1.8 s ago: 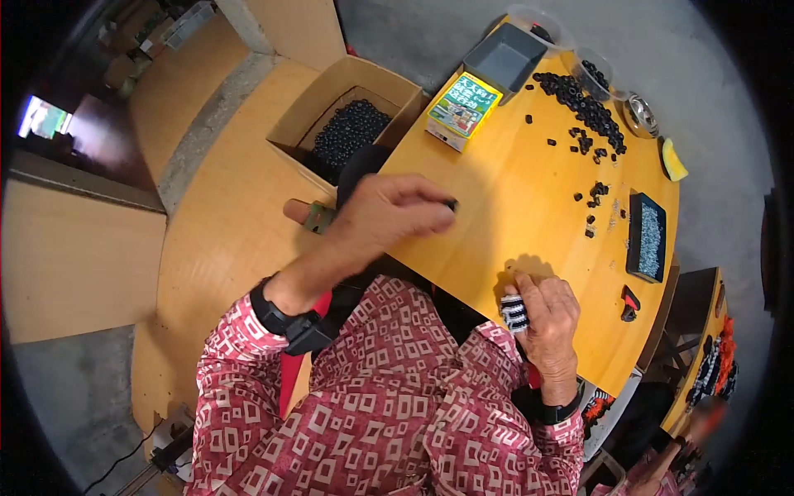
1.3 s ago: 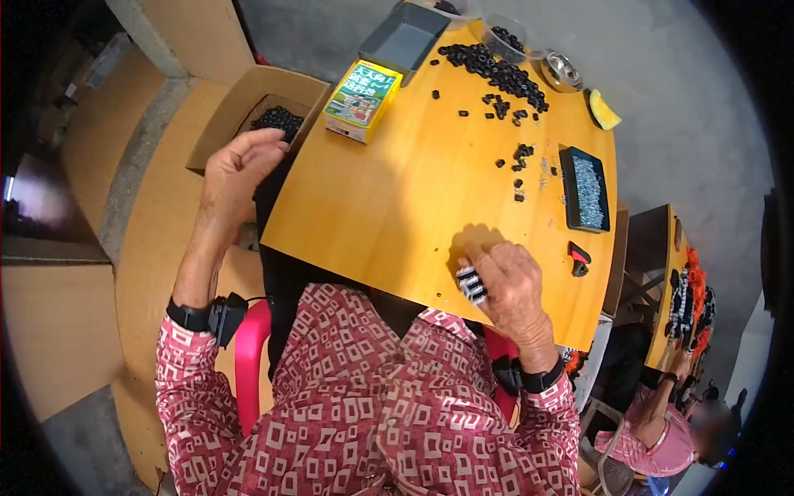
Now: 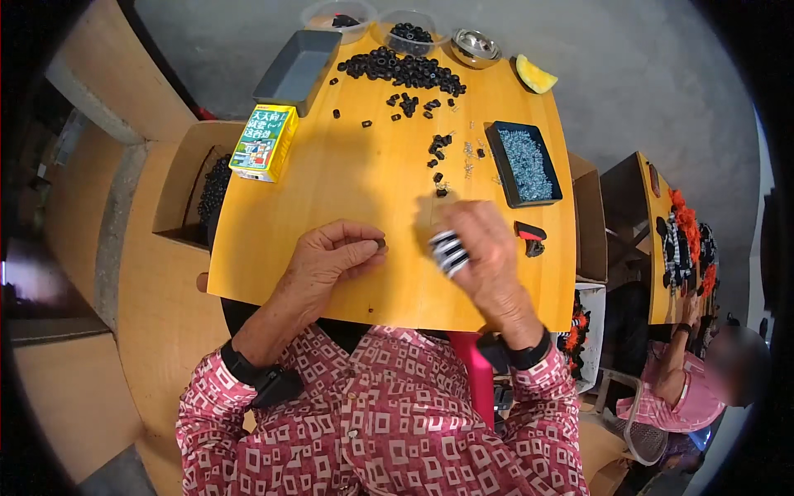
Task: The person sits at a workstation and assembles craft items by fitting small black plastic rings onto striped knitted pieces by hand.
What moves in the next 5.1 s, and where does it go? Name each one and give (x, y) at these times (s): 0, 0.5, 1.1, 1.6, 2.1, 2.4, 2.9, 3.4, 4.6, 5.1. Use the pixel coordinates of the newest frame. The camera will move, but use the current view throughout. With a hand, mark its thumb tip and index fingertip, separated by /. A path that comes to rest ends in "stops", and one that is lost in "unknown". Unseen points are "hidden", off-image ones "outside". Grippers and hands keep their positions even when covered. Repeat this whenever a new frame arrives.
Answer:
small black plastic plunger: (381, 243) (378, 241) (379, 230) (373, 223) (376, 230) (375, 231) (378, 234) (366, 220) (409, 260) (419, 258)
bunch of black plastic pieces: (407, 104) (407, 104) (407, 104) (407, 104) (403, 88) (398, 107) (409, 135) stops
left hand: (371, 246)/(376, 234) (368, 239)/(378, 233) (377, 235)/(383, 229) (370, 231)/(378, 223) (375, 238)/(382, 232) (376, 239)/(383, 233) (379, 242)/(385, 236) (366, 227)/(372, 223) (405, 247)/(415, 257) (416, 251)/(426, 258)
right hand: (440, 236)/(444, 216) (485, 231)/(478, 211) (476, 228)/(473, 212) (474, 150)/(463, 129) (395, 104)/(405, 77) (392, 155)/(399, 115) (426, 98)/(407, 84) (419, 218)/(415, 192) (418, 274)/(419, 253) (421, 268)/(428, 251)

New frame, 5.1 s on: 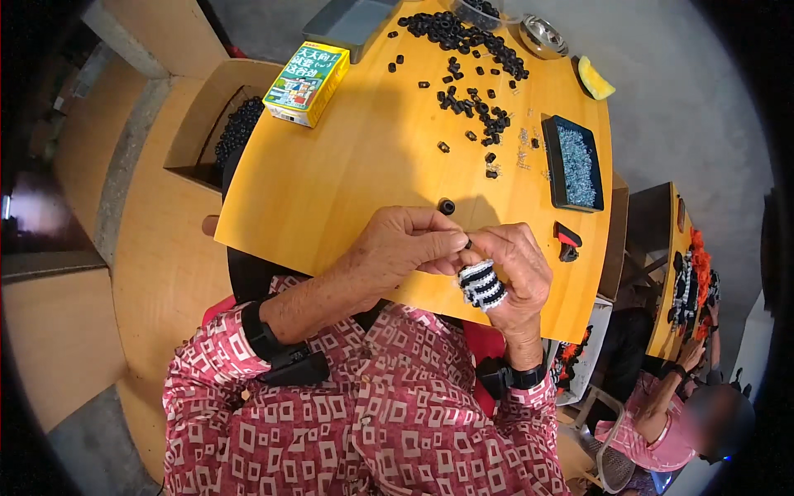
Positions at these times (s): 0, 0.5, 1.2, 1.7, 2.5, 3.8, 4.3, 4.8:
black plastic barrel shell: (445, 207) (440, 212) (433, 220) (435, 230) (445, 263) (428, 237) (434, 252) (433, 250)
small metal spring: hidden hidden hidden (511, 208) (458, 264) (444, 259) (439, 259) hidden
left hand: (460, 234)/(465, 243) (441, 217)/(453, 201) (429, 228)/(438, 216) (429, 236)/(438, 223) (439, 274)/(453, 254) (426, 235)/(436, 237) (428, 248)/(437, 246) (426, 242)/(431, 242)
right hand: (460, 252)/(472, 236) (477, 256)/(486, 241) (537, 183)/(534, 165) (514, 222)/(517, 212) (461, 280)/(464, 262) (444, 288)/(451, 261) (443, 277)/(448, 254) (443, 276)/(449, 254)

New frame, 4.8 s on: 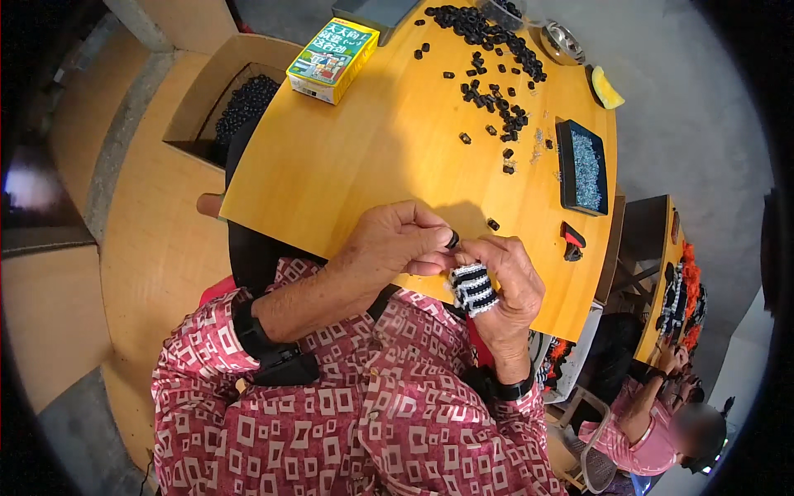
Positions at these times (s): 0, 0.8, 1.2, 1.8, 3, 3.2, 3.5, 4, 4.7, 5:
small black plastic plunger: (493, 224) (493, 224) (493, 224) (493, 224) (454, 247) (446, 252) (468, 246) (464, 252) (461, 254) (456, 251)
black plastic barrel shell: (452, 239) (450, 235) (450, 232) (442, 245) (433, 227) (438, 230) (444, 240) (449, 247) stops
left hand: (444, 231)/(447, 232) (442, 227)/(443, 230) (443, 228)/(452, 228) (431, 241)/(442, 241) (432, 241)/(434, 224) (434, 243)/(437, 229) (438, 243)/(445, 235) (439, 246)/(447, 240) stops
right hand: (459, 267)/(469, 244) (452, 267)/(465, 243) (451, 274)/(465, 245) (509, 262)/(523, 239) (449, 266)/(451, 237) (448, 273)/(456, 243) (468, 264)/(477, 237) (464, 272)/(471, 244) stops

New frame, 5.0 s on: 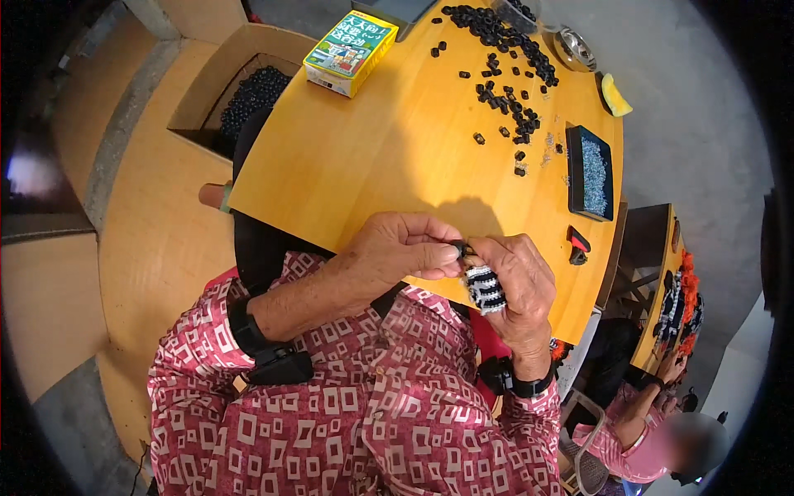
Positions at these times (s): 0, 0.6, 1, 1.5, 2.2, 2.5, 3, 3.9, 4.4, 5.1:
left hand: (451, 250)/(456, 241) (451, 252)/(457, 242) (448, 252)/(453, 240) (448, 246)/(452, 238) (453, 246)/(461, 245) (452, 247)/(459, 249) (455, 245)/(458, 247) (437, 244)/(439, 244) (440, 253)/(439, 251) (449, 234)/(450, 246)
right hand: (473, 277)/(477, 243) (474, 276)/(481, 242) (464, 276)/(471, 240) (452, 265)/(469, 234) (442, 265)/(469, 227) (440, 258)/(464, 222) (458, 263)/(471, 224) (453, 262)/(464, 233) (458, 264)/(466, 242) (459, 266)/(472, 240)

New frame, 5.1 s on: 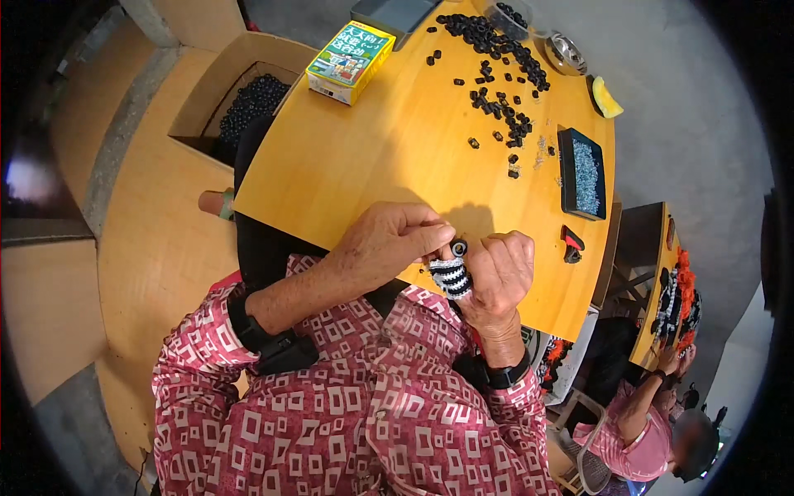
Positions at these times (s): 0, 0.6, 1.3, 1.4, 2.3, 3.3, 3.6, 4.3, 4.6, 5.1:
black plastic barrel shell: (459, 248) (442, 230) hidden hidden hidden hidden hidden hidden hidden hidden
left hand: (446, 234)/(448, 247) (430, 222)/(439, 212) (272, 87)/(283, 76) (322, 115)/(335, 105) (452, 157)/(458, 150) (439, 180)/(449, 173) (438, 180)/(449, 172) (442, 194)/(448, 196) (421, 212)/(428, 213) (421, 214)/(431, 215)
right hand: (457, 266)/(469, 240) (443, 250)/(458, 225) (449, 250)/(457, 232) (451, 249)/(458, 233) (489, 252)/(498, 239) (528, 76)/(522, 62) (522, 95)/(516, 76) (448, 218)/(452, 173) (482, 213)/(494, 177) (599, 197)/(600, 167)

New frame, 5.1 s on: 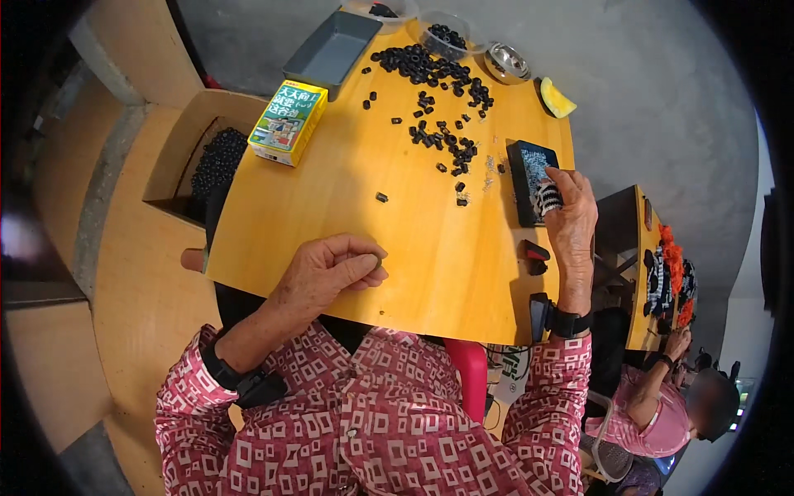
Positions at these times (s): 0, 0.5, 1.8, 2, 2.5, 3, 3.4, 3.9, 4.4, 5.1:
black plastic barrel shell: (377, 260) (378, 262) (354, 225) (356, 228) (361, 236) (358, 238) (359, 240) (362, 243) (359, 245) (390, 269)
left hand: (370, 258)/(383, 256) (371, 261)/(382, 257) (342, 221)/(355, 217) unknown
right hand: (555, 202)/(550, 173) (512, 210)/(511, 195) (399, 272)/(392, 250) (402, 263)/(400, 247) (403, 256)/(402, 236) (487, 237)/(506, 212) (497, 238)/(493, 222) (531, 200)/(532, 182) (492, 197)/(493, 185) (416, 287)/(421, 275)

